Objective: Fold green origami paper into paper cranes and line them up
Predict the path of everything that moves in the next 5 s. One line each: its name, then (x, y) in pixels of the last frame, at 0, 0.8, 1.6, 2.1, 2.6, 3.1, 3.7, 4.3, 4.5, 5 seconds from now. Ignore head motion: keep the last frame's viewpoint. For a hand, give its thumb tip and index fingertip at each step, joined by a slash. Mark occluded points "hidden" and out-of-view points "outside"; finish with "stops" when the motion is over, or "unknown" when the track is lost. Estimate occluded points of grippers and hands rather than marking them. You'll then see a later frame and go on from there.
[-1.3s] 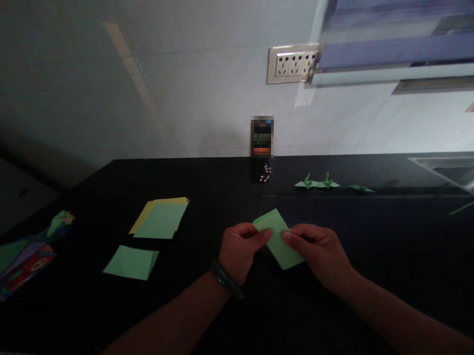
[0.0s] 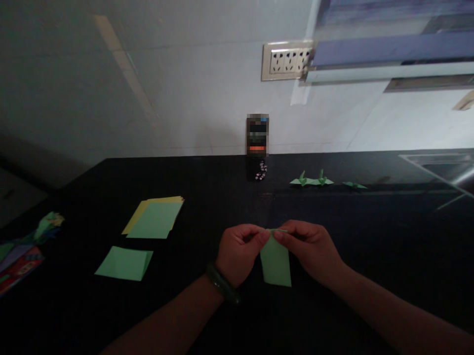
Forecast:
folded green origami paper: (276, 257) (286, 241) (283, 242) (267, 218) (265, 238) (276, 250) (279, 257) (269, 231) (266, 229) (266, 233)
left hand: (272, 234)/(273, 240) (283, 246)/(282, 255) (282, 240)/(282, 246) (271, 232)/(265, 234) (243, 207)/(245, 211) (276, 237)/(272, 244) (278, 239)/(274, 252) (264, 225)/(262, 228) (261, 225)/(259, 226) (264, 226)/(269, 221)
right hand: (274, 234)/(275, 241) (290, 217)/(291, 224) (287, 213)/(291, 221) (272, 234)/(278, 241) (274, 256)/(283, 266) (273, 238)/(272, 243) (278, 226)/(283, 239) (278, 229)/(280, 240) (289, 233)/(274, 224) (279, 248)/(270, 246)

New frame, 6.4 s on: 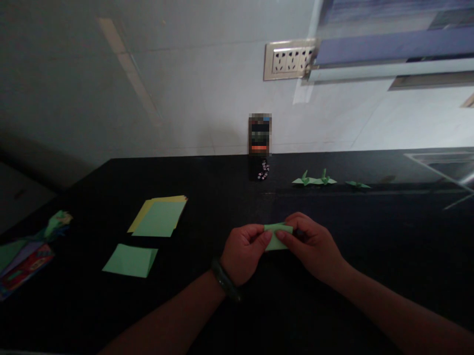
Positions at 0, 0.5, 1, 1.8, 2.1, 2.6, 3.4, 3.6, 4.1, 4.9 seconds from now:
folded green origami paper: (277, 237) (276, 236) (275, 235) (286, 229) (287, 229) (286, 234) (281, 246) (282, 238) (283, 240) (286, 231)
left hand: (274, 234)/(279, 239) (272, 232)/(272, 245) (270, 230)/(270, 244) (281, 245)/(273, 226) (283, 248)/(278, 231) (291, 261)/(291, 246) (276, 237)/(274, 256) (280, 240)/(280, 250) (277, 242)/(276, 255) (275, 240)/(275, 236)
right hand: (280, 232)/(286, 239) (280, 232)/(287, 232) (283, 228)/(282, 235) (288, 220)/(290, 229) (289, 220)/(292, 228) (288, 225)/(290, 234) (282, 235)/(282, 242) (285, 230)/(285, 239) (286, 229)/(286, 238) (289, 223)/(292, 232)

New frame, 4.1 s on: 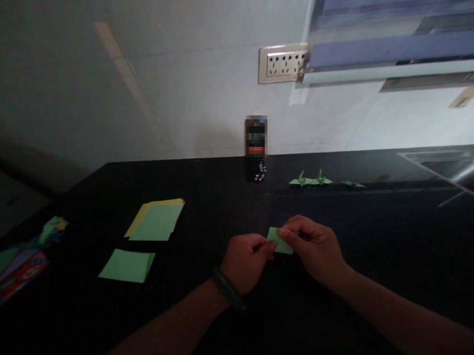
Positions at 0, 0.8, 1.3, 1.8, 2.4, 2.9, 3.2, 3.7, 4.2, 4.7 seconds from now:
folded green origami paper: (280, 241) (283, 232) (284, 231) (283, 233) (285, 232) (277, 250) (278, 249) (274, 234) (272, 232) (265, 229)
left hand: (274, 243)/(274, 256) (272, 241)/(272, 238) (273, 240)/(270, 238) (279, 246)/(274, 244) (277, 241)/(266, 230) (270, 236)/(271, 246) (272, 240)/(272, 250) (271, 236)/(262, 251) (268, 234)/(260, 249) (264, 230)/(256, 245)
right hand: (283, 230)/(283, 239) (286, 224)/(289, 233) (288, 223)/(291, 232) (287, 225)/(289, 233) (287, 225)/(289, 234) (277, 239)/(280, 249) (278, 238)/(281, 248) (272, 245)/(271, 246) (272, 246)/(277, 252) (275, 233)/(276, 247)

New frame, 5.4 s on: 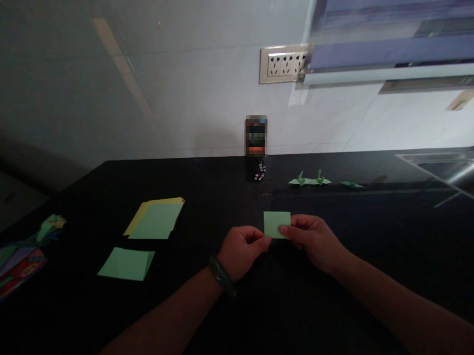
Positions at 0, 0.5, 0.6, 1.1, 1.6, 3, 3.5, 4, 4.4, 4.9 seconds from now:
folded green origami paper: (277, 225) (278, 222) (278, 222) (275, 226) (274, 227) (266, 233) (274, 235) (275, 225) stops
left hand: (272, 239)/(267, 246) (271, 238)/(265, 232) (270, 236)/(264, 233) (269, 236)/(267, 245) (269, 233)/(266, 241) (254, 214)/(264, 235) (269, 233)/(267, 245) (268, 231)/(268, 238) (264, 224)/(265, 228) (264, 225)/(265, 227)
right hand: (280, 228)/(288, 236) (281, 226)/(288, 234) (280, 227)/(288, 235) (276, 231)/(283, 237) (277, 230)/(283, 239) (269, 244)/(278, 252) (276, 227)/(276, 237) (275, 227)/(276, 232) (280, 222)/(280, 225) (283, 218)/(276, 219)

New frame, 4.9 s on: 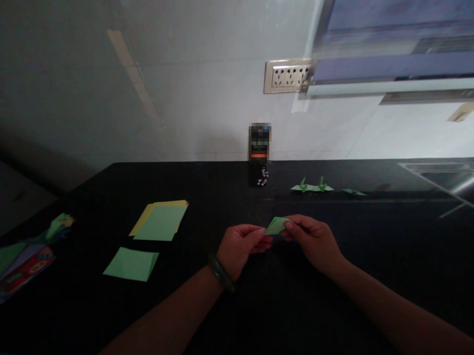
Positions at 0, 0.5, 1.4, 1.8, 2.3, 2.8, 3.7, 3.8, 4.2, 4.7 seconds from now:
folded green origami paper: (276, 227) (276, 230) (267, 239) (266, 235) (266, 227) (265, 240) (267, 224) (268, 225) (264, 222) (264, 222)
right hand: (285, 224)/(279, 225) (288, 225)/(277, 221) (276, 243)/(276, 223) (279, 236)/(280, 229) (280, 229)/(283, 232) (280, 234)/(279, 234) (287, 240)/(276, 239) (287, 242)/(276, 242) (282, 240)/(274, 241) (281, 232)/(279, 235)

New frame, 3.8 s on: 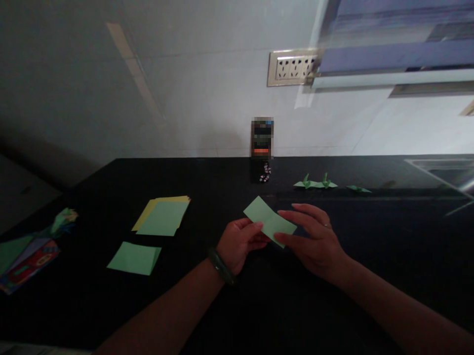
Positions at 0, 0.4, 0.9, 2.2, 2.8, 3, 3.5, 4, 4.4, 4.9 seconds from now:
left hand: (265, 222)/(267, 226) (264, 220)/(268, 226) (270, 233)/(275, 227) (278, 240)/(279, 240) (278, 238)/(280, 242) (279, 239)/(280, 243) (279, 240)/(279, 239) (283, 240)/(281, 240) (279, 238)/(277, 246) (283, 236)/(281, 237)
right hand: (290, 238)/(278, 238) (285, 236)/(276, 237) (284, 228)/(281, 231) (284, 226)/(284, 233) (282, 225)/(285, 228) (282, 225)/(286, 225) (283, 224)/(283, 226) (283, 225)/(283, 227) (285, 223)/(285, 227) (282, 229)/(283, 233)

